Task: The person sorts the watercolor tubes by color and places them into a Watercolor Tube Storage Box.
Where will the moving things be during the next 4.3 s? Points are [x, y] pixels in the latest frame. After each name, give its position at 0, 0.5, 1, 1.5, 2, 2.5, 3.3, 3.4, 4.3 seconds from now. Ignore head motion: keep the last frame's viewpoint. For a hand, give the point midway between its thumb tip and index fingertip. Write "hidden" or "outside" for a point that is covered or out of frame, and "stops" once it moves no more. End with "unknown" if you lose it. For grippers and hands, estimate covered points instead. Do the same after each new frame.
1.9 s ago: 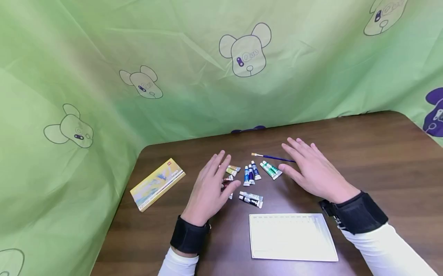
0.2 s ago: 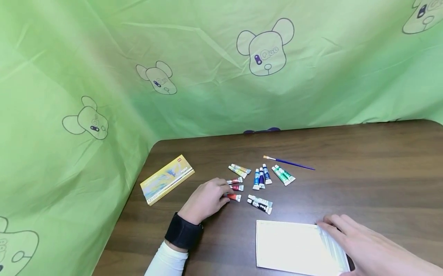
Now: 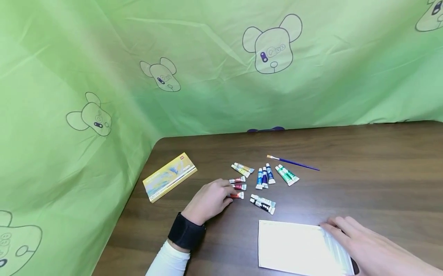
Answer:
orange-red paint tube: [234, 195] [232, 198] [231, 200] [232, 203] [232, 202] [232, 204] [229, 203] [231, 204] [229, 207]
left hand: [239, 199] [238, 199] [235, 200] [238, 200] [235, 200] [237, 204] [235, 205] [236, 206] [230, 213]
right hand: [331, 261] [330, 260] [330, 260] [329, 260] [329, 260] [328, 259] [328, 259] [328, 259] [347, 258]

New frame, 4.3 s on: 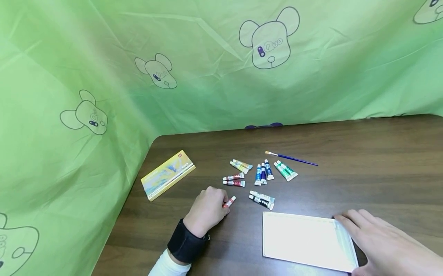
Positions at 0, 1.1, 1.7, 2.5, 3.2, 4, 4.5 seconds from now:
orange-red paint tube: [228, 204] [267, 228] hidden hidden [267, 224] stops
left hand: [230, 210] [270, 229] [271, 232] [274, 231] stops

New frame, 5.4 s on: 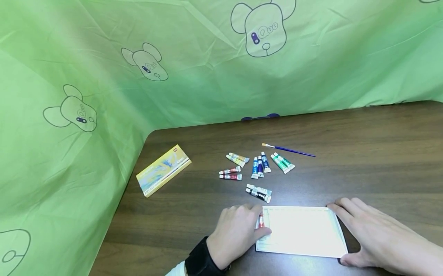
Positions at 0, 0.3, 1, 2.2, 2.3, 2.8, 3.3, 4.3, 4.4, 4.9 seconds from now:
crimson paint tube: [230, 176] [230, 176] hidden [220, 186] [221, 187] [239, 198] [264, 219] [266, 226] stops
left hand: [271, 225] [261, 208] [238, 186] [224, 192] [224, 193] [243, 204] [270, 223] [273, 235] [272, 236] [275, 232]

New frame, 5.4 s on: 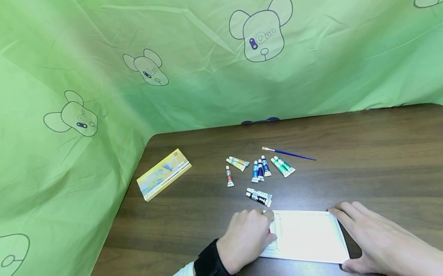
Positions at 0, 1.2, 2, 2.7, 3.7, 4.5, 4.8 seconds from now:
reddish-brown paint tube: [229, 176] [229, 176] [229, 176] [229, 176] [227, 176] [251, 201] [271, 221]
left hand: [277, 233] [269, 238] [275, 238] [250, 189] [227, 183] [254, 205] [270, 225]

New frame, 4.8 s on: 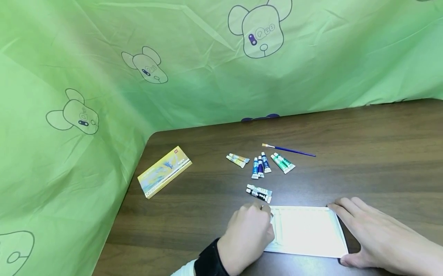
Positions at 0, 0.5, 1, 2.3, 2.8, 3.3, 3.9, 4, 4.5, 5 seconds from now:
left hand: [270, 222] [277, 226] [276, 226] [283, 241] [275, 235] [277, 227] [279, 228] stops

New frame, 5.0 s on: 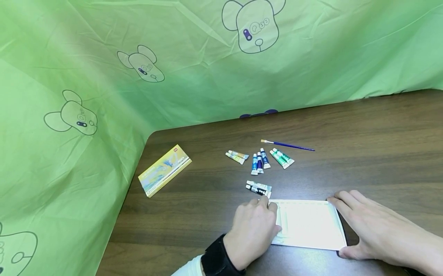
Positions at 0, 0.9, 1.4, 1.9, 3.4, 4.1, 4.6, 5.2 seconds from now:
yellow paint tube: [235, 158] [235, 158] [236, 158] [234, 161] [222, 163] [236, 169] [269, 204] hidden
left hand: [281, 224] [238, 164] [243, 158] [240, 160] [225, 168] [239, 174] [269, 207] [279, 219]

